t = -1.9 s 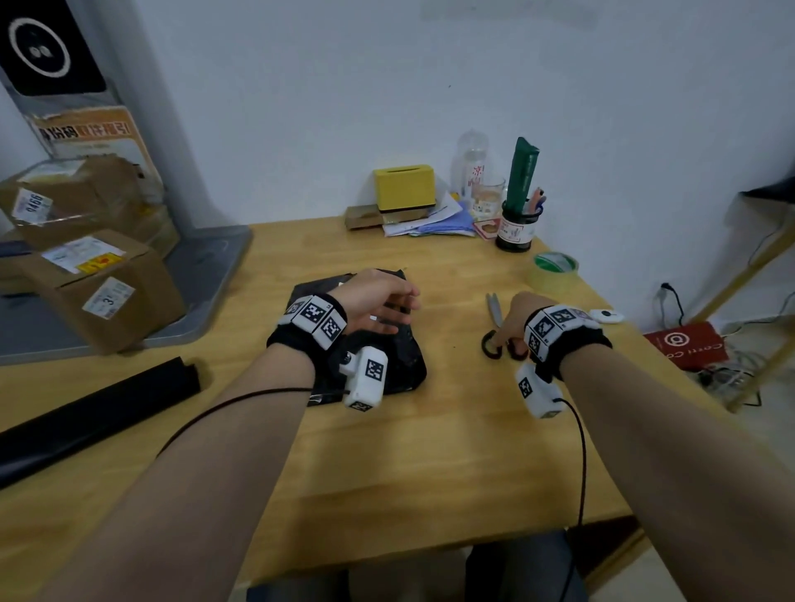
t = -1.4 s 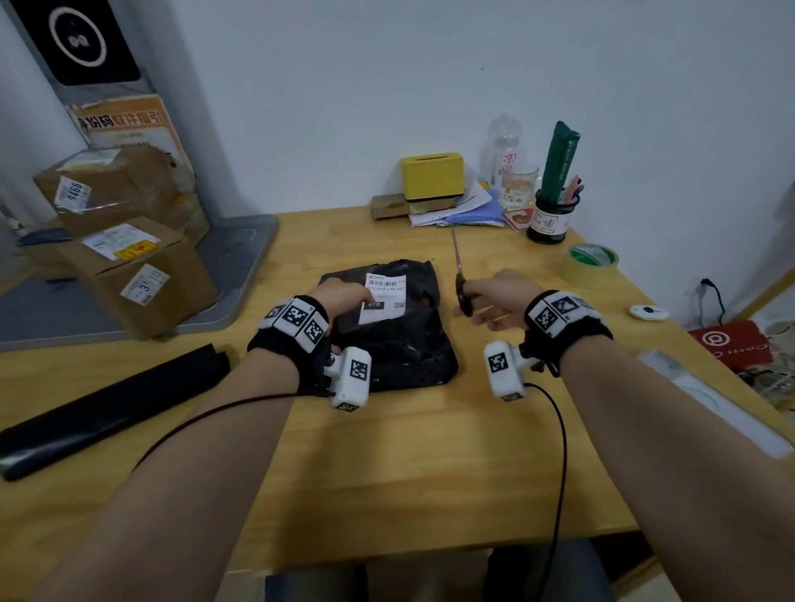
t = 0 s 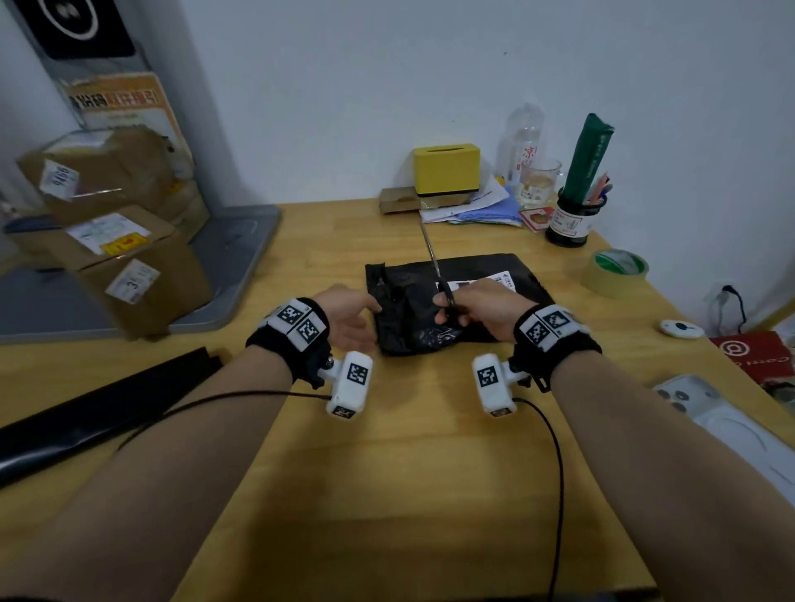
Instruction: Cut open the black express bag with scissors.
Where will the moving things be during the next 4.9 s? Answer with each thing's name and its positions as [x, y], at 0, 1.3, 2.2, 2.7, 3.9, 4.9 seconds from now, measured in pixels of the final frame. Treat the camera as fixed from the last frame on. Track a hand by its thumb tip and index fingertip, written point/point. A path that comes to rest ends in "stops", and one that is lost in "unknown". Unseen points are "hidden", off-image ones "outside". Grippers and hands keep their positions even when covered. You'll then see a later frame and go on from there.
black-handled scissors: [440, 278] [454, 405] [418, 375] [420, 377] [415, 364] [405, 345]
left hand: [378, 311]/[365, 306] [397, 349]/[400, 342] [403, 345]/[400, 340] [405, 346]/[402, 340] [401, 348]/[394, 348] [402, 359]/[401, 349]
right hand: [435, 299]/[437, 307] [444, 392]/[465, 444] [404, 359]/[420, 411] [403, 357]/[419, 409] [393, 350]/[415, 397] [382, 333]/[411, 376]

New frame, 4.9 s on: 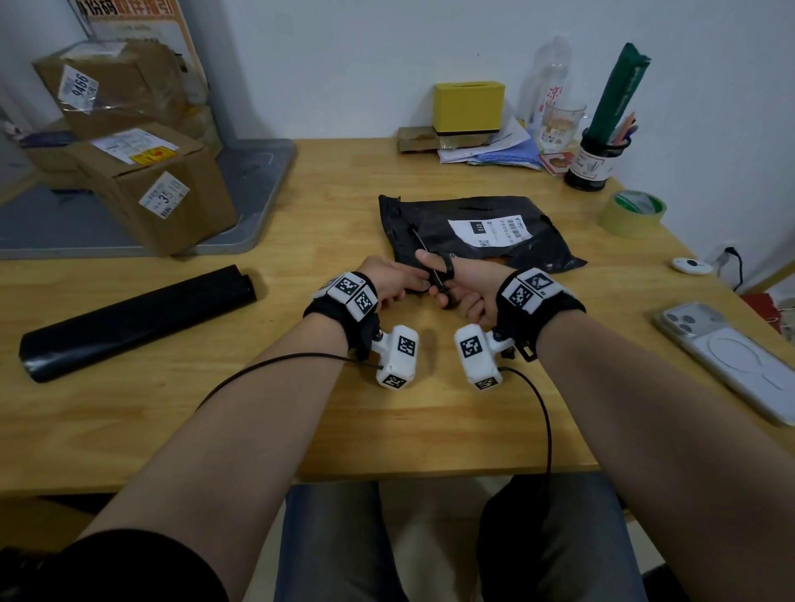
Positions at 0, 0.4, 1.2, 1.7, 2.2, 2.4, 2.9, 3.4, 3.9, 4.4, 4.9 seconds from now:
black-handled scissors: [434, 264] [436, 259] [432, 256] [433, 254] [442, 267] [456, 262] [475, 241] [461, 201] [448, 235] [424, 237] [423, 237]
black express bag with white label: [478, 235] [481, 234] [481, 233] [483, 229] [484, 232] [484, 232] [477, 227] [463, 227] [475, 222] [467, 212] [469, 216]
black plastic strip: hidden hidden hidden [409, 251] [400, 245] [404, 249] [400, 235] [400, 212] [401, 215] [391, 215] [390, 213]
left hand: [428, 282]/[426, 274] [430, 287]/[429, 282] [428, 297]/[427, 292] [425, 307]/[427, 301] [409, 298]/[407, 300] [402, 276]/[389, 277] [391, 249]/[390, 261] [397, 221]/[386, 233] [385, 242]/[400, 227] [384, 243]/[390, 225] [383, 238]/[388, 222]
right hand: [413, 252]/[437, 295] [413, 242]/[436, 287] [413, 241]/[434, 281] [411, 236]/[433, 274] [423, 251]/[444, 295] [436, 252]/[459, 297] [452, 224]/[476, 274] [444, 182]/[459, 241] [429, 216]/[448, 275] [408, 214]/[426, 270] [413, 216]/[427, 272]

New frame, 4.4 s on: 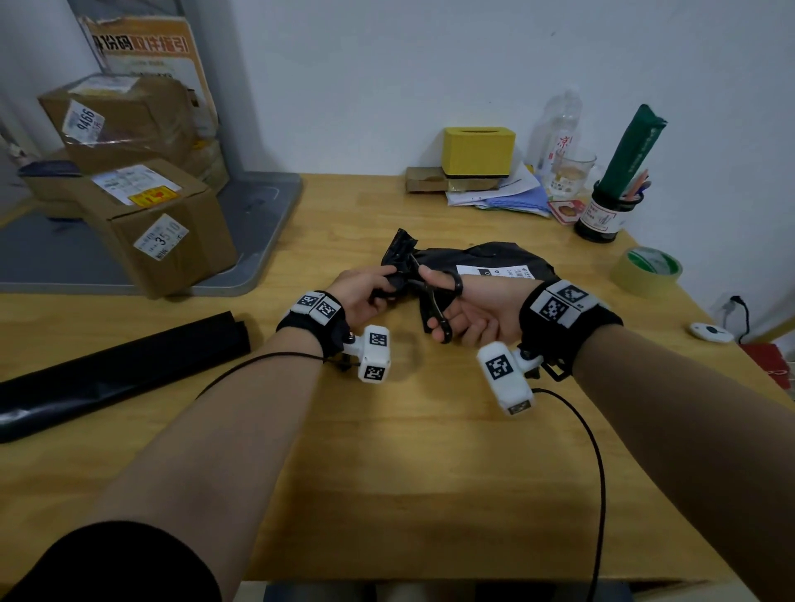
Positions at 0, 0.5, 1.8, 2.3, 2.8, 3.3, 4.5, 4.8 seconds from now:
black-handled scissors: [434, 297] [432, 296] [427, 270] [427, 271] [423, 269] [426, 268] [452, 323] [449, 322]
black express bag with white label: [478, 269] [480, 273] [494, 260] [493, 257] [489, 255] [489, 255] [487, 278] [482, 277]
black plastic strip: [397, 263] [397, 261] [406, 252] [406, 252] [406, 254] [406, 256] [399, 313] [389, 305]
left hand: [389, 293]/[396, 273] [388, 288]/[394, 270] [400, 281]/[405, 260] [397, 285]/[403, 260] [396, 288]/[402, 261] [396, 290]/[403, 263] [410, 303]/[405, 299] [391, 294]/[401, 286]
right hand: [417, 272]/[434, 331] [423, 274]/[435, 332] [411, 246]/[420, 295] [411, 245]/[419, 288] [409, 239]/[413, 280] [411, 237]/[414, 276] [428, 310]/[469, 356] [429, 310]/[465, 361]

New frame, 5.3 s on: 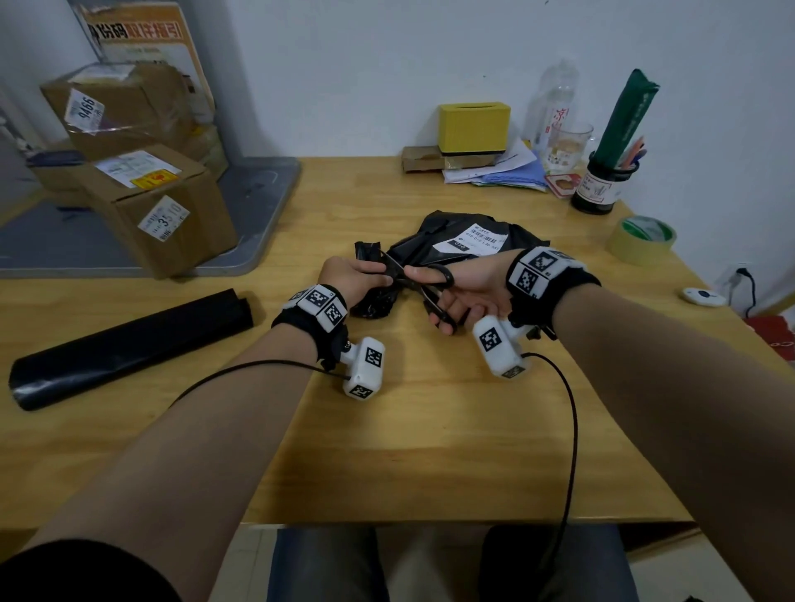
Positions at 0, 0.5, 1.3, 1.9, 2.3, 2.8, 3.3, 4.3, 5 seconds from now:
black-handled scissors: [421, 287] [415, 272] [414, 271] [407, 266] [399, 259] [392, 255] [391, 254] stops
black express bag with white label: [466, 246] [468, 240] [469, 240] [470, 239] [467, 235] stops
left hand: [394, 278]/[386, 268] [393, 272]/[389, 258] [390, 272]/[386, 261] [390, 275]/[388, 263] [384, 274]/[382, 260] [385, 277]/[384, 263] [384, 278]/[383, 264] [386, 285]/[385, 271] [374, 288]/[376, 275]
right hand: [404, 269]/[436, 324] [400, 249]/[423, 305] [395, 252]/[420, 297] [391, 245]/[415, 292] [382, 241]/[409, 280] [378, 232]/[399, 279] [377, 233]/[399, 277] [384, 221]/[396, 276] [378, 233]/[405, 270]

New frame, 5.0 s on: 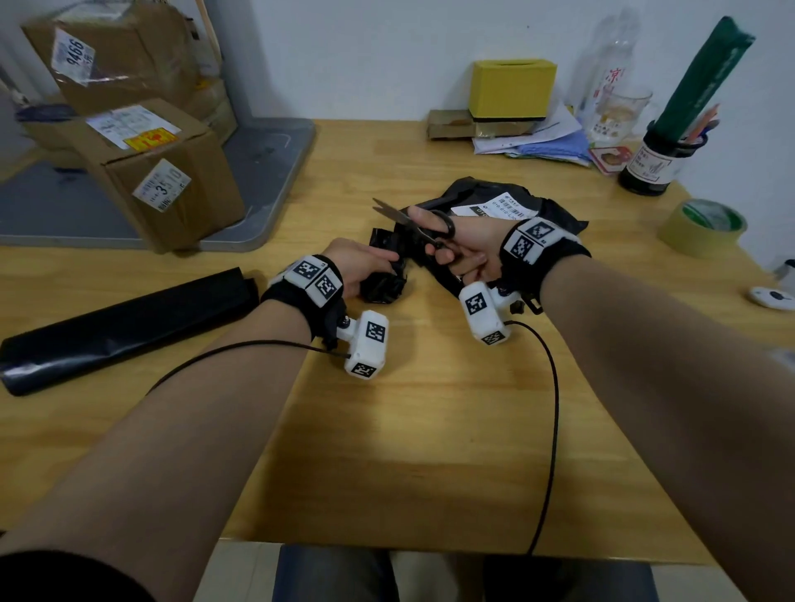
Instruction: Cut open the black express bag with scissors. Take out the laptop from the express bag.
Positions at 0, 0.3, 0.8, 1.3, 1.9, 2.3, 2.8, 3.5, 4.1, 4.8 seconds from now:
black-handled scissors: [420, 230] [415, 222] [532, 199] [579, 292] [557, 310] stops
black express bag with white label: [497, 212] [498, 214] [479, 233] [501, 232] [485, 222] [485, 222] [494, 227] [451, 219] [457, 220] [446, 216]
black plastic strip: [385, 268] [380, 267] [413, 255] [484, 281] [619, 231] [677, 289] [697, 273] stops
left hand: [395, 272]/[397, 258] [394, 264]/[391, 254] [394, 239]/[413, 222] [459, 270]/[470, 243] [562, 235]/[559, 224] [570, 221]/[565, 210] [476, 191]/[470, 202] [455, 231]/[445, 236] [467, 227]/[465, 219] [454, 200]/[438, 218]
right hand: [404, 211]/[432, 255] [402, 212]/[421, 258] [515, 213]/[515, 236] [593, 296]/[602, 310] [617, 245]/[643, 269] [697, 264]/[696, 269] [523, 228]/[527, 237] [493, 200]/[486, 207] [503, 240]/[505, 247] [509, 243]/[512, 238]

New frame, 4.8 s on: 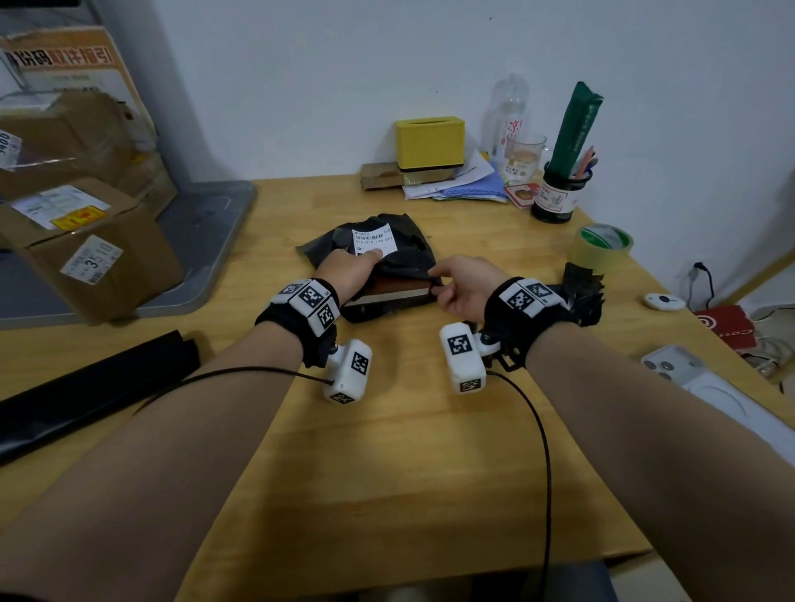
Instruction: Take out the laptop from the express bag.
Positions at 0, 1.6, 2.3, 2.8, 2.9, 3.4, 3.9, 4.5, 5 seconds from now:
black express bag with white label: [373, 261] [374, 274] [327, 234] [329, 226] [335, 230] [337, 241] [349, 262] [340, 257] [340, 257]
brown leather notebook: [397, 289] [425, 289] [440, 281] [458, 296] [464, 298] [496, 312] [500, 226] [504, 224] [494, 232]
left hand: [378, 246]/[369, 262] [325, 280]/[334, 303] [284, 256]/[284, 254] [278, 240]/[293, 244] [277, 244]/[298, 246] [315, 253]/[296, 265] [297, 244]/[300, 246] [375, 246]/[377, 238] [401, 275]/[394, 280]
right hand: [433, 279]/[436, 274] [455, 264]/[455, 270] [498, 259]/[500, 275] [539, 268]/[552, 287] [547, 271]/[568, 290] [584, 276]/[624, 297] [562, 232]/[567, 235] [535, 240]/[527, 246] [495, 245]/[496, 249]

